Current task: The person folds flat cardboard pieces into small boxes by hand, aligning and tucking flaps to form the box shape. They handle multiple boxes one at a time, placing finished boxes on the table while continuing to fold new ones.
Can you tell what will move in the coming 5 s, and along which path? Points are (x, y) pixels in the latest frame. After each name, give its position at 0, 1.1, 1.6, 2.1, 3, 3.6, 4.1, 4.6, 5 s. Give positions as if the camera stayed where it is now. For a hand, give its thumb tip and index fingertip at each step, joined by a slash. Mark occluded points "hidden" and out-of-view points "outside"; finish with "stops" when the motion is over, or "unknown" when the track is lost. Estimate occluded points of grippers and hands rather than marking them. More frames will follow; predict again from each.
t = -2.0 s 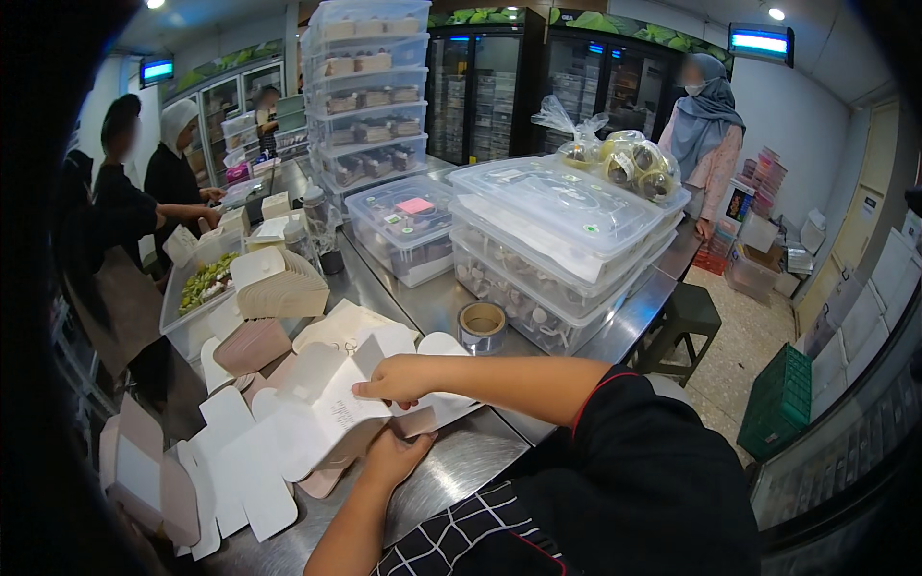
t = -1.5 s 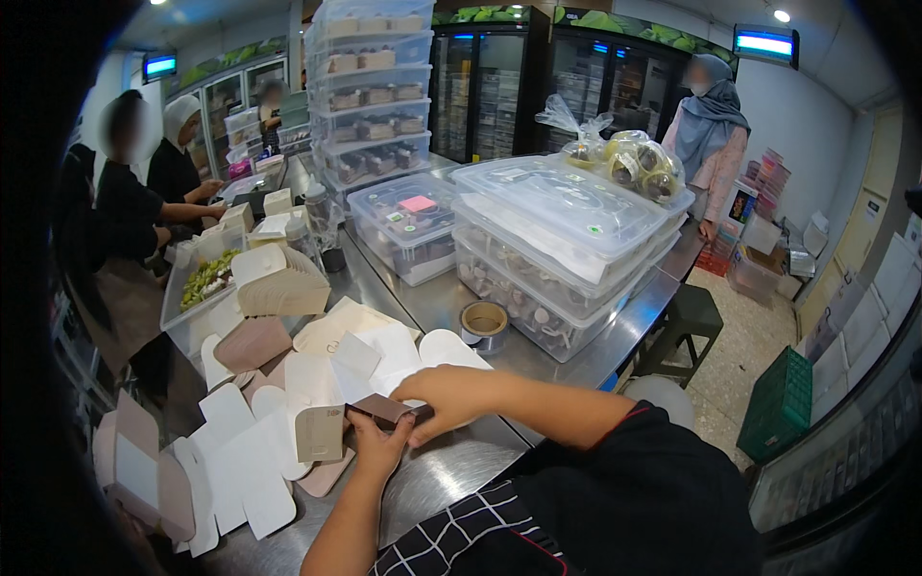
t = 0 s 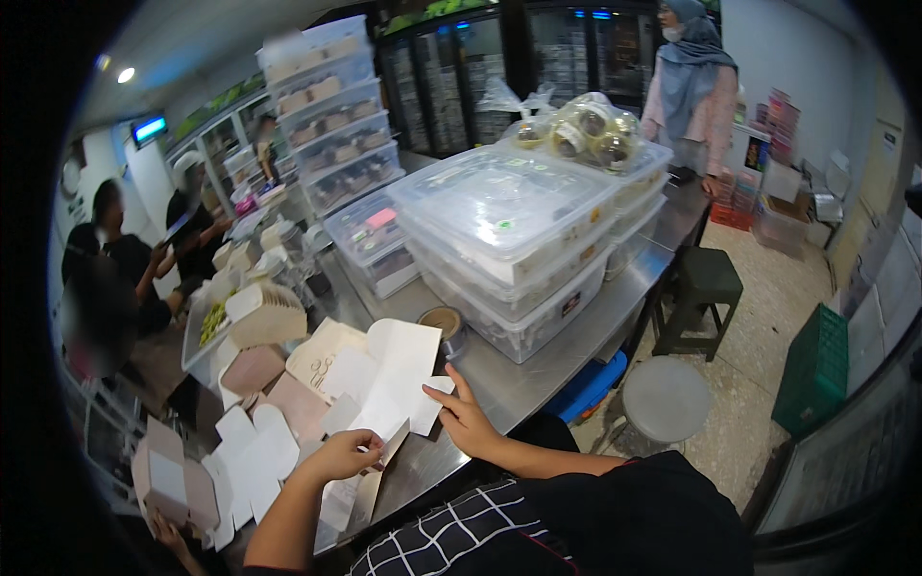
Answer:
cream and pink folding cardboard box: (377, 418) (375, 419) (375, 423) (373, 421) (350, 408) (349, 418) (346, 418) (336, 417) (344, 417)
left hand: (383, 455)/(383, 454) (400, 485)/(397, 453) (402, 489)/(399, 455) (399, 482)/(394, 456) (363, 437)/(364, 435) (386, 435)/(379, 425) stops
right hand: (440, 412)/(423, 391) (433, 412)/(424, 393) (431, 414)/(423, 398) (431, 416)/(424, 400) (417, 419)/(411, 395) (396, 429)/(388, 396) (390, 425)/(384, 397) (390, 427)/(380, 407) (391, 434)/(378, 410)

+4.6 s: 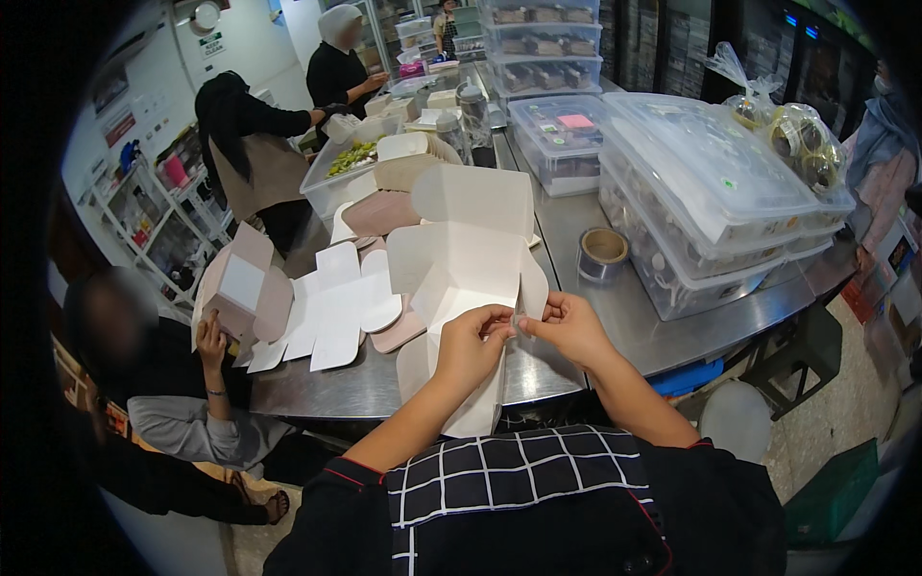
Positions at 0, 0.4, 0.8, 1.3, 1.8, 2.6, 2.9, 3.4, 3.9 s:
cream and pink folding cardboard box: (467, 291) (476, 294) (471, 292) (461, 293) (468, 288) (517, 290) (503, 273) (528, 260) (541, 265)
left hand: (510, 331)/(508, 315) (513, 332)/(509, 316) (505, 326)/(507, 314) (492, 332)/(496, 299) (494, 346)/(506, 323) (486, 284)/(453, 223) (491, 285)/(449, 247) (491, 280)/(479, 268) (492, 286)/(491, 281)
right hand: (521, 324)/(518, 299) (518, 331)/(513, 302) (517, 330)/(517, 305) (499, 350)/(498, 317) (499, 334)/(517, 303) (553, 277)/(546, 273) (518, 298)/(518, 272) (503, 298)/(503, 290) (508, 291)/(511, 278)

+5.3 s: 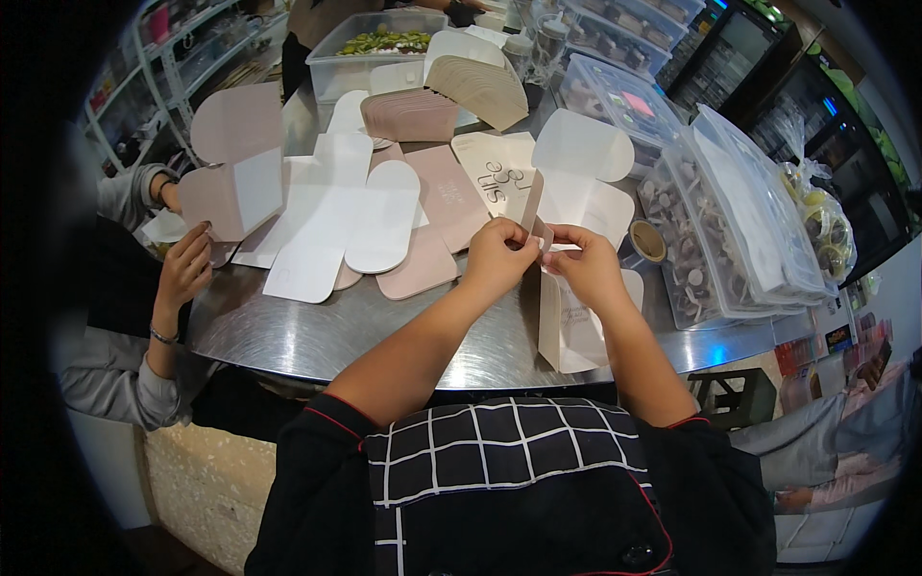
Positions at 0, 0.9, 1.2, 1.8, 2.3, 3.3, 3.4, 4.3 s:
cream and pink folding cardboard box: (579, 242) (577, 243) (575, 268) (576, 271) (576, 278) (560, 265) (558, 262) (504, 230)
left hand: (535, 242)/(525, 250) (554, 261)/(519, 218) (551, 257)/(524, 214) (553, 253)/(526, 215) (552, 271)/(542, 219) (537, 251)/(523, 210) (534, 250)/(519, 210) (479, 191)/(511, 205)
right hand: (547, 258)/(545, 234) (544, 264)/(540, 258) (541, 272)/(541, 261) (525, 276)/(534, 261) (544, 280)/(540, 275) (526, 258)/(516, 249) (523, 253)/(515, 244) (562, 234)/(560, 225)

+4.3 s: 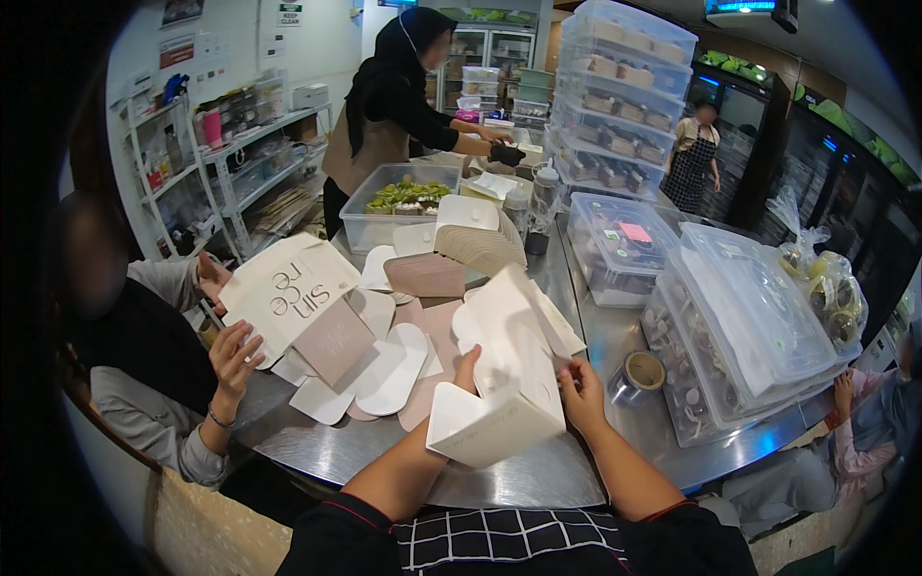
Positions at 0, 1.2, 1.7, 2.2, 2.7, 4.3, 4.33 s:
cream and pink folding cardboard box: (507, 374) (562, 416) (526, 368) (486, 341) (506, 355) (552, 386) (552, 386)
left hand: (479, 345)/(512, 353) (503, 366)/(530, 376) (535, 429)/(532, 396) (478, 360)/(482, 350) (482, 355)/(493, 353) (526, 390)/(523, 369) (527, 391)/(523, 369)
right hand: (563, 373)/(562, 365) (625, 349)/(620, 349) (640, 348)/(631, 350) (583, 382)/(601, 351) (608, 366)/(581, 370) (593, 385)/(566, 377) (592, 384)/(566, 376)

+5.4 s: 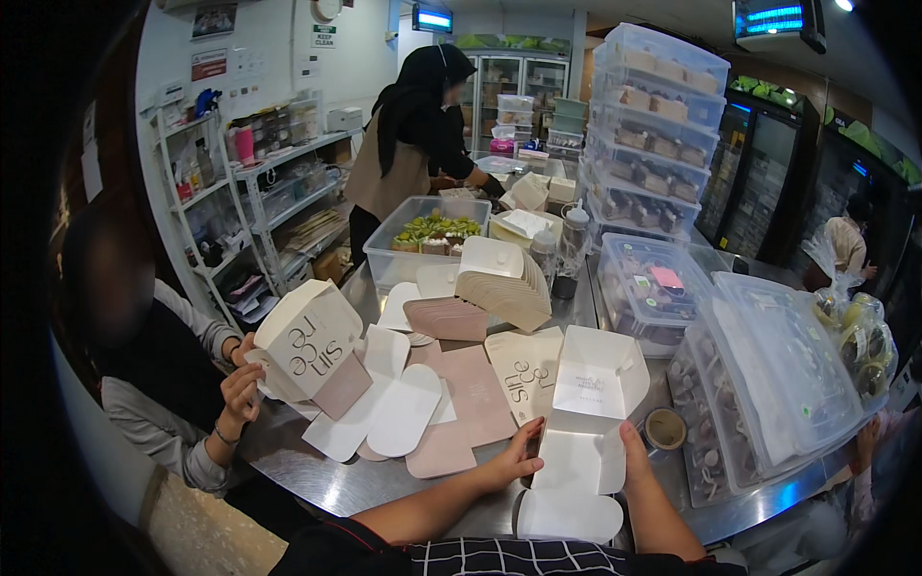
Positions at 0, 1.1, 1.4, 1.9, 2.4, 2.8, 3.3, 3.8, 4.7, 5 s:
cream and pink folding cardboard box: (585, 426) (575, 416) (580, 413) (586, 417) (590, 421) (595, 422) (597, 421) (593, 421) (593, 419) (600, 411)
left hand: (545, 464)/(540, 417) (533, 440)/(527, 411) (540, 438)/(531, 410) (556, 462)/(544, 415) (560, 463)/(549, 423) (560, 463)/(550, 426) (560, 464)/(556, 433) (549, 462)/(552, 429) (550, 471)/(553, 436) (542, 472)/(547, 433)
right hand: (622, 425)/(601, 417) (609, 284)/(605, 249) (593, 236)/(587, 217) (597, 232)/(584, 212) (595, 227)/(576, 206) (603, 201)/(584, 189) (637, 220)/(644, 218) (627, 301)/(642, 295) (596, 246)/(607, 257) (584, 316)/(606, 335)

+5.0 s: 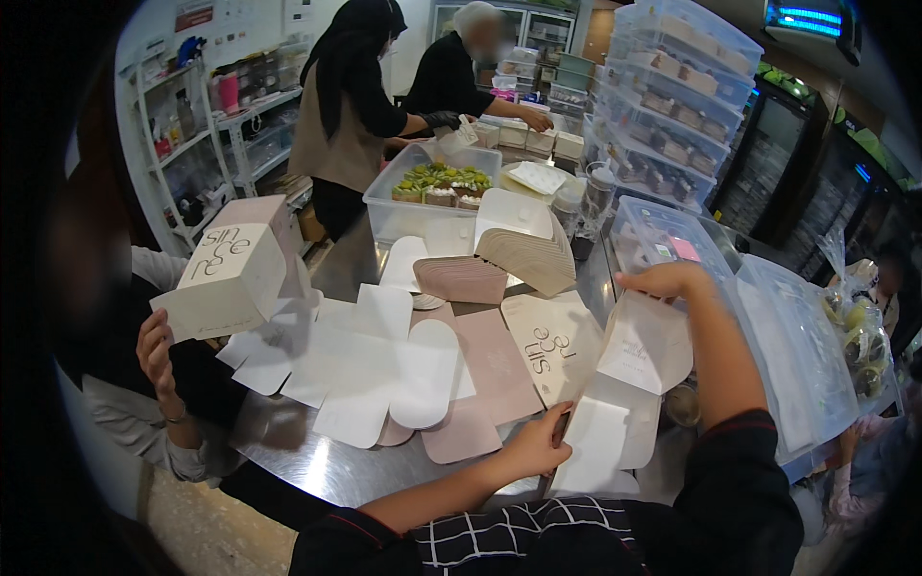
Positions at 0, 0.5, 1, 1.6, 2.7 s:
cream and pink folding cardboard box: (625, 386) (636, 450) (587, 451) (606, 449) (609, 439)
left hand: (565, 449)/(568, 406) (563, 450)/(565, 406) (578, 448)/(590, 415) (574, 448)/(578, 404) (564, 445)/(568, 395)
right hand: (614, 285)/(630, 305) (721, 418)/(677, 418) (641, 482)/(643, 418) (681, 441)/(645, 410) (677, 413)/(657, 406)

